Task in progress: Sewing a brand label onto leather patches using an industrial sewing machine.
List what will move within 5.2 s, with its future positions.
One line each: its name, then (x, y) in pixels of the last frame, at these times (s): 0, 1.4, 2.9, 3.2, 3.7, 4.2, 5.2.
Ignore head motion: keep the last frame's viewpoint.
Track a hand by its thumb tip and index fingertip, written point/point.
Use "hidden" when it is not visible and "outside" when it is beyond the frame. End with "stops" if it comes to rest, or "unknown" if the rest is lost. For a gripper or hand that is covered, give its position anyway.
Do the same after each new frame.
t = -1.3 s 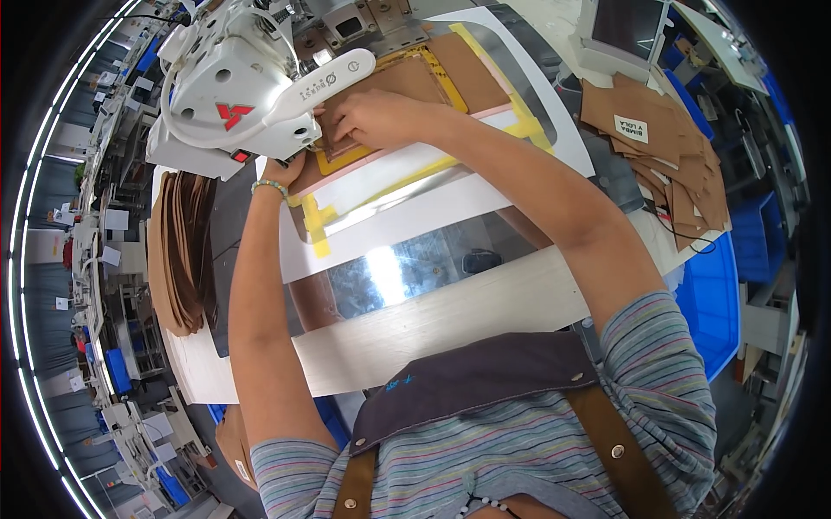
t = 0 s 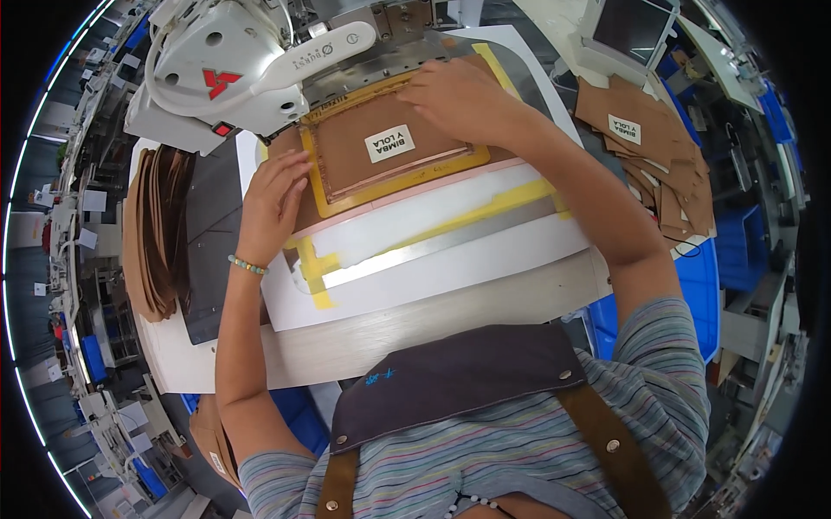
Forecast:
brown leather panel with labeled patch: (387, 136) (360, 144) (282, 175) (279, 178) (276, 174) (275, 175) (264, 145)
left hand: (301, 181)/(309, 164) (353, 178)/(353, 143) (305, 182)/(308, 152) (293, 215)/(297, 181) (317, 224)/(323, 186) (316, 222)/(323, 185) (312, 176)/(317, 144)
right hand: (428, 122)/(410, 111) (424, 118)/(408, 105) (364, 126)/(353, 116) (350, 196)/(327, 191) (353, 203)/(335, 197) (354, 202)/(336, 199) (346, 178)/(331, 165)

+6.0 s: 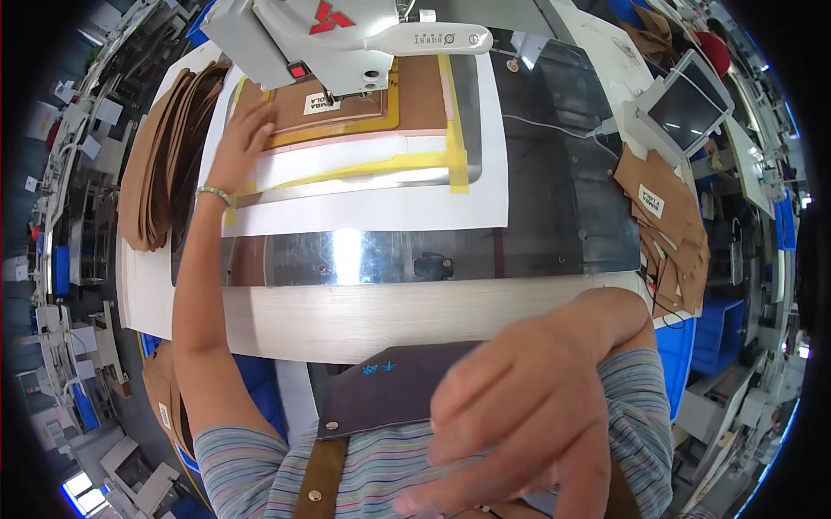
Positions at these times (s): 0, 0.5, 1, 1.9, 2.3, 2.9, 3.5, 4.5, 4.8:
brown leather panel with labeled patch: (325, 101) (320, 103) (398, 90) (157, 171) (151, 378) (169, 387) (164, 398) stops
narrow white strip: hidden hidden hidden hidden (437, 147) (404, 128) (447, 156) (414, 100) (414, 102)
left hand: (268, 127)/(271, 106) (232, 139)/(224, 120) (301, 118)/(293, 99) (101, 211)/(92, 215) (141, 445)/(125, 440) (176, 420)/(157, 422) (171, 367)/(161, 361) (374, 171)/(359, 126) (380, 165)/(362, 121)
right hand: (502, 496)/outside (458, 210)/(447, 153) (448, 212)/(459, 160) (413, 158)/(413, 141) (420, 150)/(424, 141) (428, 137)/(427, 130) (428, 132)/(423, 125) (419, 104)/(414, 99) (421, 102)/(422, 100)

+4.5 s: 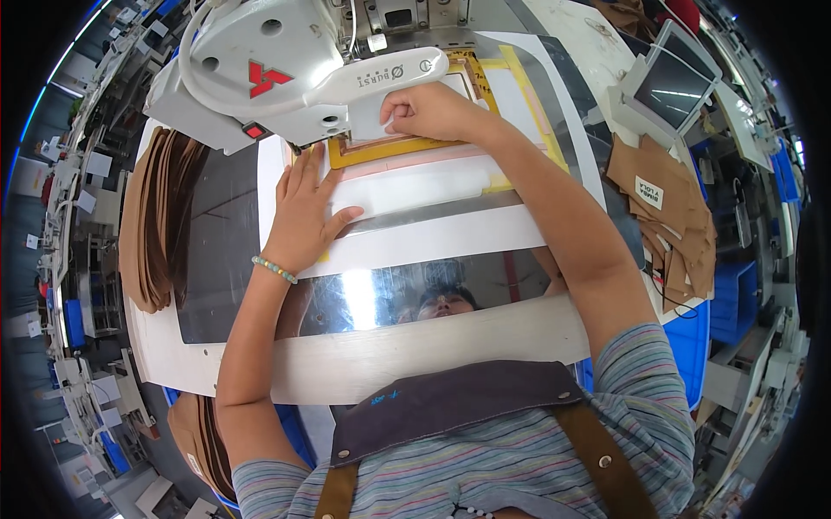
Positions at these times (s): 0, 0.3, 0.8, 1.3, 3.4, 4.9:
narrow white strip: (388, 127) (388, 130) (434, 126) (434, 127) hidden hidden
right hand: (394, 131)/(389, 126) (395, 129)/(397, 125) (470, 115)/(467, 115) (478, 119)/(471, 119) (455, 125)/(439, 127) (382, 208)/(365, 198)

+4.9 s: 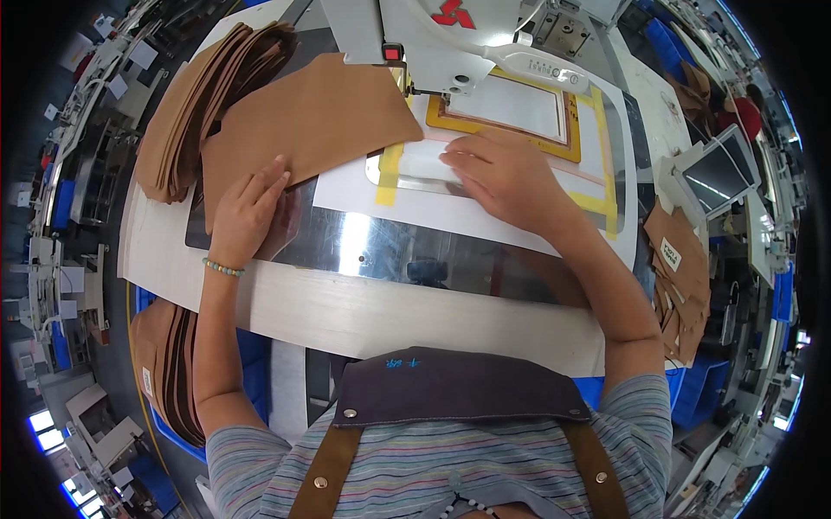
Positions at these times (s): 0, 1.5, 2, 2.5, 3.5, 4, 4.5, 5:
plain brown leather panel: (305, 123) (550, 117) (544, 95) (543, 102) (573, 97) (540, 101) (560, 119) (563, 127)
left hand: (275, 197)/(282, 181) (378, 130)/(401, 117) (366, 88)/(367, 87) (378, 108)/(385, 100) (381, 102)/(383, 91) (378, 99)/(379, 90) (379, 109)/(381, 104) (376, 140)/(395, 120)
right hand: (464, 177)/(455, 161) (593, 179)/(591, 172) (590, 126)/(588, 125) (602, 151)/(599, 151) (449, 99)/(439, 99) (599, 144)/(598, 142) (603, 165)/(600, 164) (596, 196)/(602, 178)

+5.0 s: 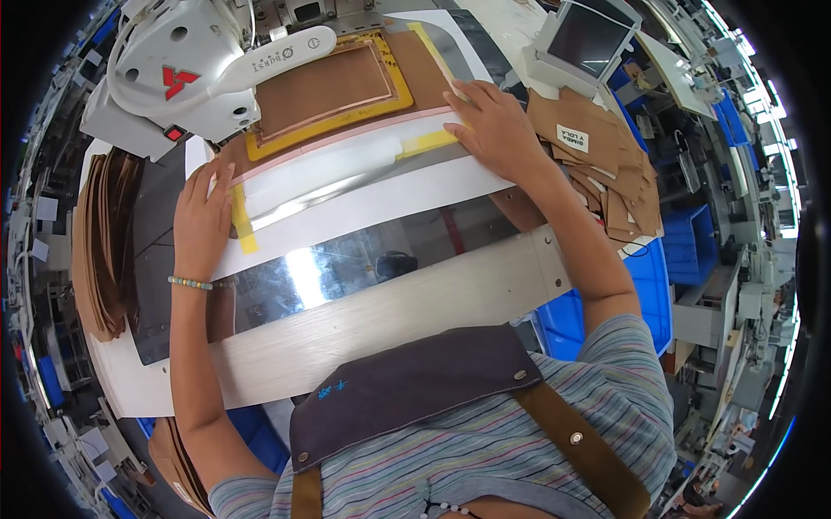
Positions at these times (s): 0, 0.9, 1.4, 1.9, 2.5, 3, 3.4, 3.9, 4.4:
plain brown leather panel: (325, 95) (295, 103) (303, 104) (391, 89) (315, 107) stops
brown leather patch with white label: (573, 135) (573, 135) (573, 135) (573, 135) (555, 86) (318, 92) (319, 88) (333, 85) (328, 88)
left hand: (227, 197)/(231, 170) (238, 203)/(228, 174) (234, 203)/(225, 175) (223, 205)/(221, 175) (230, 205)/(226, 173) (222, 198)/(207, 163) (233, 145)/(230, 131) (257, 124)/(265, 105) (250, 121)/(265, 98)
right hand: (456, 125)/(454, 104) (457, 132)/(453, 102) (453, 133)/(449, 103) (471, 109)/(472, 84) (553, 84)/(555, 81) (331, 81)/(327, 84) (302, 117)/(289, 115) (301, 124)/(277, 132) (298, 126)/(276, 132)

